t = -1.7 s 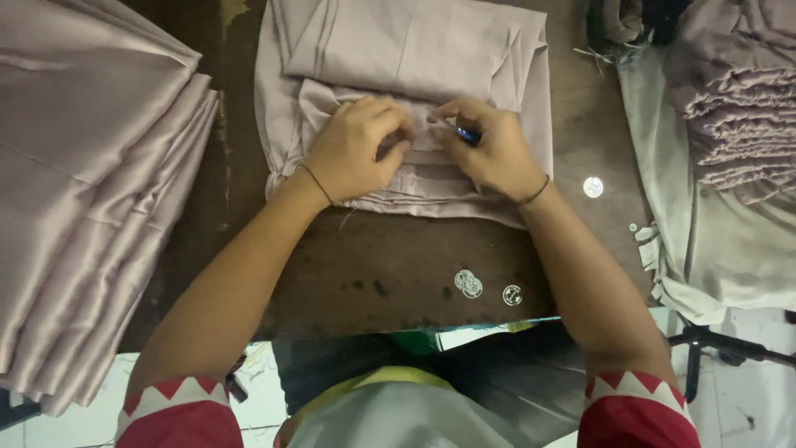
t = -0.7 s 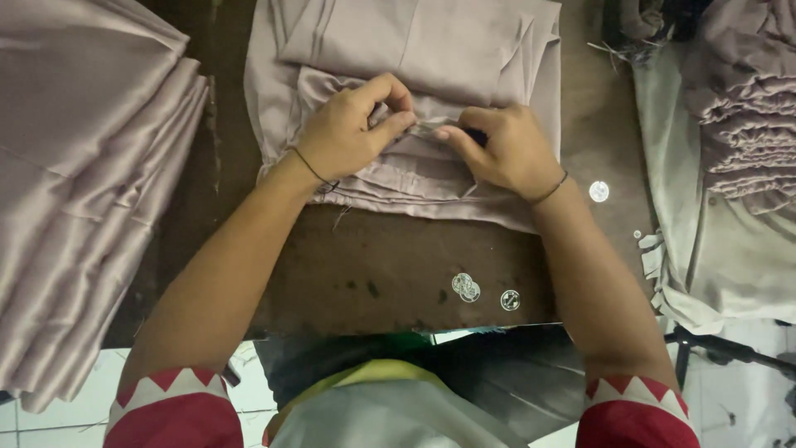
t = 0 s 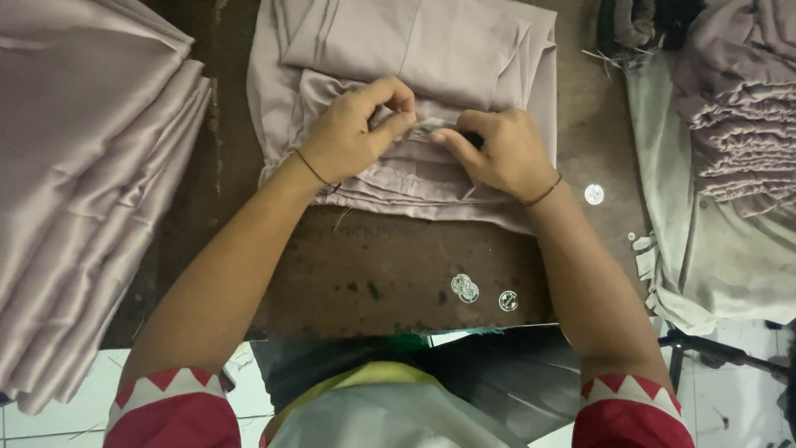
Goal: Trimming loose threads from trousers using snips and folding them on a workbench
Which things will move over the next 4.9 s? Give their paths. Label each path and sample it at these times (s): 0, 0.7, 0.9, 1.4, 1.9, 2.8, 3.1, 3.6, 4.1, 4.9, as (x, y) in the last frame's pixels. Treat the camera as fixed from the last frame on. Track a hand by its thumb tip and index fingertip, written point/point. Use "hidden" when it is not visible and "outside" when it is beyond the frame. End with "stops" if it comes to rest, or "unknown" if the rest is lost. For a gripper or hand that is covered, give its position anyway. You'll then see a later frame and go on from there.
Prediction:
mauve satin trousers: (405, 109) (408, 117) (406, 119) (403, 123) (402, 128) (401, 127) (400, 126) (404, 124) (402, 126) (400, 130)
dark-handled thread snips: (448, 131) (469, 128) (470, 134) (484, 145) (442, 165) (442, 166) (462, 154) (463, 146) (461, 161) (446, 168)
left hand: (414, 120)/(412, 119) (407, 169)/(385, 172) (391, 171)/(394, 166) (393, 170)/(393, 166) (393, 162)/(402, 145) (396, 150)/(400, 149) (392, 135)/(394, 139) (420, 189)/(415, 158) (408, 162)/(407, 165) (419, 162)/(411, 161)
right hand: (434, 137)/(464, 145) (460, 127)/(485, 143) (442, 147)/(469, 139) (468, 142)/(451, 146) (426, 175)/(441, 157) (422, 175)/(452, 169) (435, 166)/(458, 166) (455, 149)/(473, 158) (440, 180)/(468, 174) (430, 181)/(451, 169)

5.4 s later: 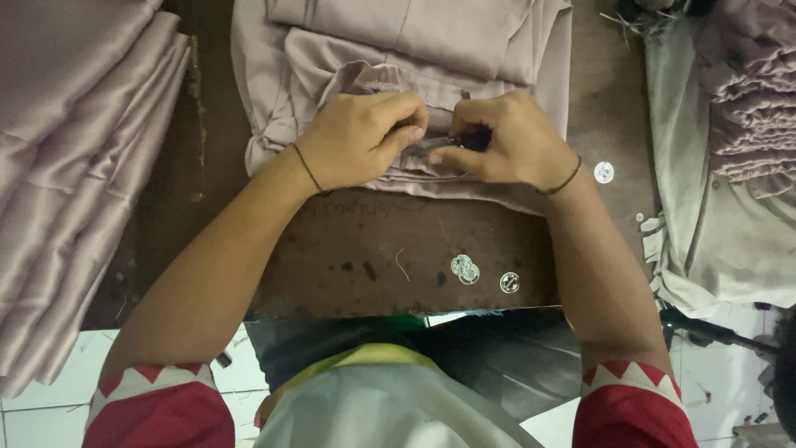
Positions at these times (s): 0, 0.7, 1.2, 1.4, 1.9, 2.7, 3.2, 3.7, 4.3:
dark-handled thread snips: (454, 141) (494, 103) (463, 128) (450, 131) (448, 133) stops
left hand: (422, 130)/(415, 129) (401, 144)/(407, 128) (394, 129)/(394, 129) (395, 123)/(395, 123) (399, 125)/(397, 123) stops
right hand: (435, 158)/(455, 142) (461, 99)/(481, 113) (436, 146)/(461, 141) (424, 146)/(454, 144) (425, 147)/(461, 147) (411, 146)/(453, 141) (411, 147)/(459, 141) (411, 150)/(453, 140) (411, 152)/(448, 142)

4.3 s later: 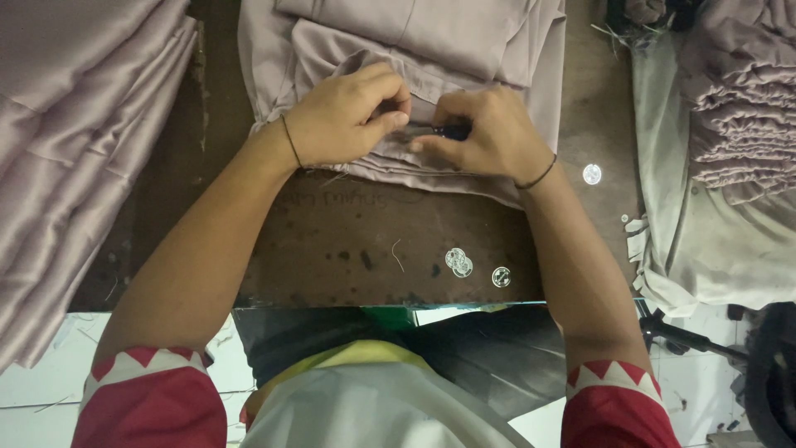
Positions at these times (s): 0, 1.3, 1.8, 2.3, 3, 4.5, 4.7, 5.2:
mauve satin trousers: (403, 92) (409, 83) (408, 80) (411, 78) (415, 78) (413, 60) stops
dark-handled thread snips: (442, 128) (525, 129) (510, 136) (552, 47) (543, 47) (481, 71) (474, 72) (497, 48)
left hand: (403, 120)/(400, 116) (321, 39)/(291, 67) (308, 22)/(314, 32) (306, 5)/outside (444, 57)/(442, 43) (438, 17)/(443, 30) (444, 15)/(445, 30) (437, 13)/(441, 20)
right hand: (411, 145)/(447, 138) (505, 152)/(477, 136) (493, 160)/(486, 148) (520, 53)/(527, 66) (533, 43)/(520, 27) (460, 77)/(475, 74) (451, 85)/(470, 68) (483, 60)/(494, 48)

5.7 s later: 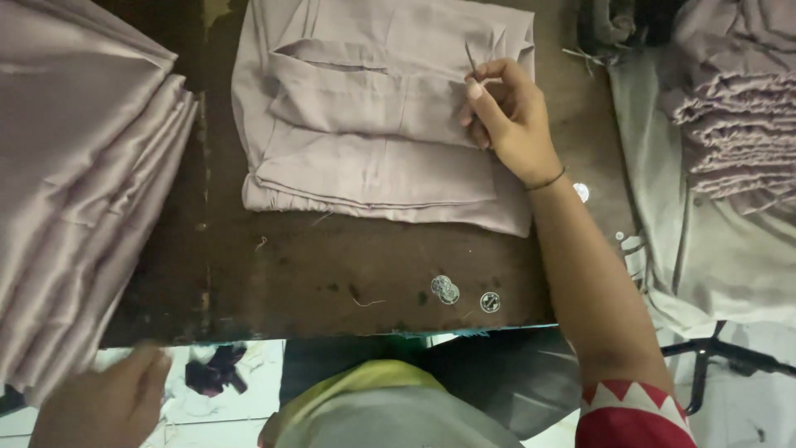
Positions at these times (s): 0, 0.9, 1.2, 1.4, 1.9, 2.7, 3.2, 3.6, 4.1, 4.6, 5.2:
mauve satin trousers: (386, 109) (380, 118) (381, 112) (375, 112) (377, 115) (380, 115) (378, 120) stops
dark-handled thread snips: (474, 70) (479, 145) (507, 97) (516, 96) (499, 105) (489, 105) (472, 122) (467, 124) (474, 129) (465, 135) (463, 140)
left hand: (164, 367)/(150, 376) (343, 163)/(338, 166) (354, 93)/(349, 103) (357, 86)/(352, 86) (356, 82)/(358, 71) (442, 115)/(436, 118) (437, 101)/(435, 113) (442, 104)/(438, 115) (443, 102)/(440, 115) (443, 107)/(444, 119) (441, 111)/(445, 119)
right hand: (471, 84)/(476, 85) (467, 160)/(473, 171) (481, 108)/(499, 126) (492, 84)/(492, 97) (467, 126)/(488, 105) (477, 125)/(476, 113) (472, 129)/(477, 122) (467, 128)/(479, 133) (466, 136)/(476, 133) (462, 140)/(471, 141) (462, 148)/(469, 141)

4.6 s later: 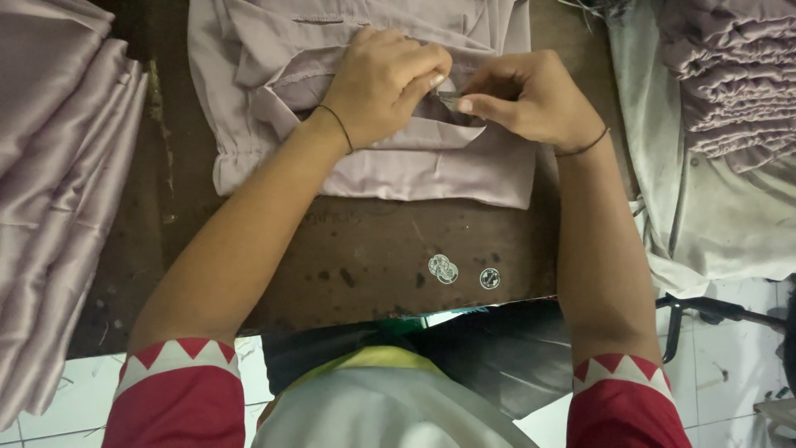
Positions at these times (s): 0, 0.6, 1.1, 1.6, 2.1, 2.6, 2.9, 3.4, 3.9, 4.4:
mauve satin trousers: (364, 87) (364, 88) (367, 88) (375, 80) (375, 69) stops
dark-handled thread snips: (458, 100) (456, 106) (467, 101) (536, 22) (491, 65) (485, 65) (492, 64) (471, 89) (468, 91) (465, 87)
left hand: (433, 69)/(434, 83) (430, 73)/(435, 82) (424, 59)/(430, 69) (502, 130)/(462, 149) (437, 90)/(433, 88) (424, 73)/(426, 77) (429, 65)/(429, 71) stops
right hand: (455, 106)/(464, 106) (454, 114)/(462, 106) (471, 113)/(473, 108) (504, 54)/(527, 46) (465, 94)/(500, 82) (465, 90)/(495, 83) (473, 73)/(484, 62) (452, 104)/(486, 103) (449, 98)/(474, 103) (446, 97)/(468, 100)

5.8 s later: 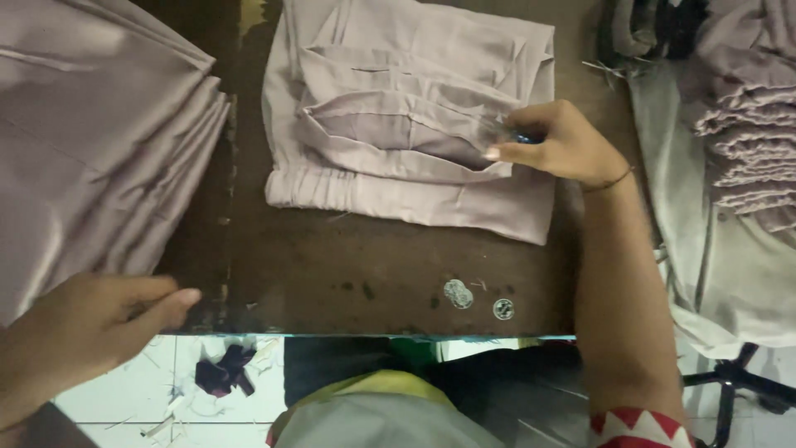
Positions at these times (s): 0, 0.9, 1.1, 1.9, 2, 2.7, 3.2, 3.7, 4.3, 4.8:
mauve satin trousers: (410, 122) (403, 117) (405, 114) (390, 125) (387, 125) (358, 121) (372, 127) (371, 130) (377, 132) (382, 135)
dark-handled thread snips: (517, 136) (532, 104) (525, 96) (451, 157) (435, 154) (388, 179) (372, 189) (377, 196) (376, 207) (377, 210)
left hand: (191, 299)/(153, 341) (318, 71)/(306, 60) (329, 75)/(318, 61) (342, 234)/(347, 189) (342, 221)/(348, 190) (336, 150)/(330, 160) (334, 156)/(336, 154) (336, 168)/(354, 164) (350, 177)/(353, 173) (359, 197)/(352, 196)
right hand: (492, 151)/(509, 153) (506, 106)/(536, 119) (500, 97)/(536, 119) (432, 150)/(426, 143) (423, 150)/(417, 147) (360, 192)/(360, 153) (355, 196)/(360, 172) (355, 200)/(364, 179) (361, 211)/(364, 191) (356, 228)/(357, 205)

